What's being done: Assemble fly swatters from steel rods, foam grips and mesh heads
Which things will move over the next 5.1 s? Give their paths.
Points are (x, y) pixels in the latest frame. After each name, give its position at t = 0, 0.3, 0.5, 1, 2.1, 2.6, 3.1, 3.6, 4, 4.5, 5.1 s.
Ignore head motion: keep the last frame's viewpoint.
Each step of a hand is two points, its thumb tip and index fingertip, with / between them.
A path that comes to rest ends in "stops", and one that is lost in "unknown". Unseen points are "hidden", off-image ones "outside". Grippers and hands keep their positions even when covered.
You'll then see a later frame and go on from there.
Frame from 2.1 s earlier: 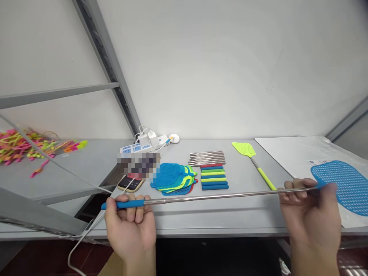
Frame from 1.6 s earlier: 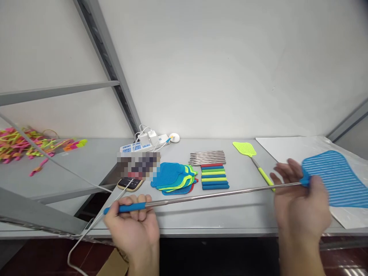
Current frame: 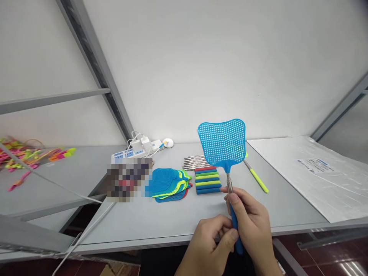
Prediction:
blue telescopic fly swatter: (229, 180) (225, 181) (242, 163) (237, 163) (240, 164) stops
left hand: (236, 228)/(237, 243) (233, 225)/(241, 233) (217, 212)/(220, 207) (199, 202)/(203, 198) (192, 200)/(192, 196) (195, 201)/(197, 197) (195, 200)/(197, 197) (194, 200)/(197, 197) (196, 200)/(199, 200) (204, 204)/(202, 193) (204, 209)/(202, 202)
right hand: (229, 195)/(222, 191) (230, 196)/(225, 190) (243, 176)/(244, 172) (243, 169)/(243, 171) (259, 190)/(262, 189) (257, 189)/(260, 186) (258, 189)/(259, 186) (253, 182)/(257, 181) (252, 181)/(259, 179) (190, 152)/(191, 151) (188, 159)/(187, 161)

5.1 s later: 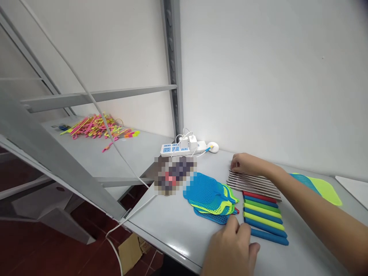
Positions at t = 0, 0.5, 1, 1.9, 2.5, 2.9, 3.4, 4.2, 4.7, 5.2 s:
steel telescopic rod: (253, 173) (288, 148) hidden hidden outside outside outside (203, 208) (180, 183) (198, 194)
blue foam grip: (267, 237) (267, 238) (263, 262) (267, 271) outside outside outside outside (165, 213) (176, 221)
blue mesh swatter head: (205, 191) (205, 191) (205, 191) (205, 191) (205, 191) (205, 191) (205, 191) (205, 191) (205, 191) (196, 187)
left hand: (253, 249)/(250, 238) (249, 240)/(250, 237) (271, 259)/(264, 255) (287, 275)/(282, 272) outside (190, 214)/(225, 243) (187, 224)/(221, 261) (229, 248)/outside (175, 207)/(181, 206) (187, 215)/(194, 211)
right hand: (235, 170)/(233, 172) (286, 141)/(285, 136) unknown

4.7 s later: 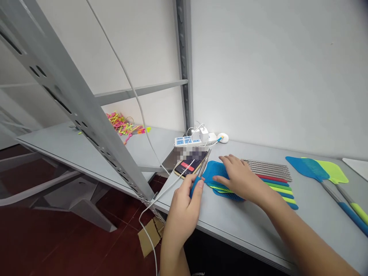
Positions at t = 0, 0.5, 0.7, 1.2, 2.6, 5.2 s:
steel telescopic rod: (203, 164) (219, 173) (219, 172) (215, 170) (310, 230) outside
blue foam grip: (194, 187) (204, 194) (204, 192) (203, 188) (268, 229) (276, 257)
blue mesh swatter head: (214, 172) (212, 172) (212, 173) (214, 172) outside outside
left hand: (202, 182)/(205, 183) (213, 188)/(216, 186) (214, 187)/(217, 189) (211, 182)/(213, 190) (297, 236)/(291, 244) outside
right hand: (214, 175)/(218, 157) (211, 184)/(212, 158) (211, 183)/(213, 158) (214, 184)/(215, 154) outside (367, 274)/outside

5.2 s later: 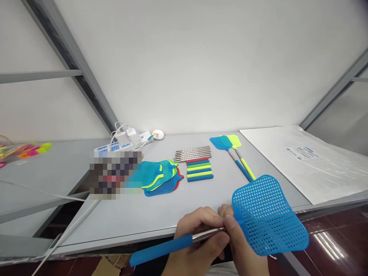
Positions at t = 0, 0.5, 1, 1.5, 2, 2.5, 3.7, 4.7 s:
steel telescopic rod: (208, 233) (205, 214) (235, 224) (207, 199) (216, 200) (230, 192) (204, 196) (281, 205)
blue foam grip: (161, 250) (107, 234) (145, 230) (46, 219) (48, 229) (69, 230) (20, 226) (121, 227)
blue mesh swatter head: (269, 215) (295, 198) (329, 219) (331, 189) (355, 183) hidden (357, 175) hidden
left hand: (227, 235)/(227, 230) (177, 214)/(180, 213) (203, 224)/(210, 221) (112, 201)/(125, 201) (115, 207)/(132, 209) (126, 205)/(144, 204) (129, 200)/(149, 200) (159, 207)/(177, 205)
right hand: (223, 217)/(223, 234) (253, 191)/(259, 215) (224, 216)/(221, 237) (259, 184)/(263, 210) (252, 186)/(241, 192) (256, 181)/(248, 183) (266, 181)/(254, 184) (284, 193)/(269, 196)

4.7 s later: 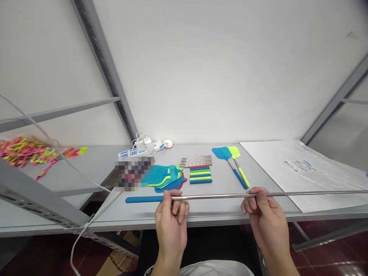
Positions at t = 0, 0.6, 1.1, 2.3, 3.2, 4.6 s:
steel telescopic rod: (253, 195) (263, 193) (260, 192) (217, 140) (185, 157) (251, 148)
blue foam grip: (145, 199) (165, 208) (189, 212) (175, 167) (150, 189) (260, 164)
blue mesh swatter head: hidden hidden (338, 170) (255, 122) (232, 135) (246, 136)
left hand: (168, 191)/(180, 193) (145, 188)/(154, 197) (185, 195)/(190, 211) (178, 160)/(179, 168) (155, 179)/(162, 191) (226, 179)/(229, 183)
right hand: (259, 190)/(250, 193) (274, 185)/(266, 190) (227, 199)/(221, 203) (220, 149)/(217, 151) (177, 173)/(179, 172) (255, 156)/(253, 157)

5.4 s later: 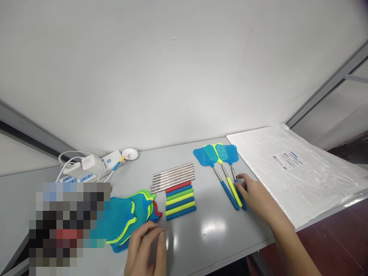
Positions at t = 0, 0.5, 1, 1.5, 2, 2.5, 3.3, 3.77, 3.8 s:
blue foam grip: (241, 195) hidden hidden hidden hidden hidden hidden (244, 203) (244, 203)
steel telescopic rod: hidden hidden hidden (173, 174) (171, 161) (220, 241) hidden hidden hidden
blue foam grip: (181, 213) (181, 213) (187, 220) (187, 215) (186, 216) (180, 261) outside outside outside
left hand: (160, 237)/(165, 232) (169, 237)/(177, 228) (175, 241)/(177, 230) (177, 241)/(176, 226) (172, 237)/(174, 229) outside/(172, 274) outside unknown
right hand: (238, 182)/(235, 180) (190, 176)/(188, 178) (164, 171)/(165, 174) (167, 178)/(166, 173) (169, 165)/(168, 163) (206, 220)/(210, 231) unknown

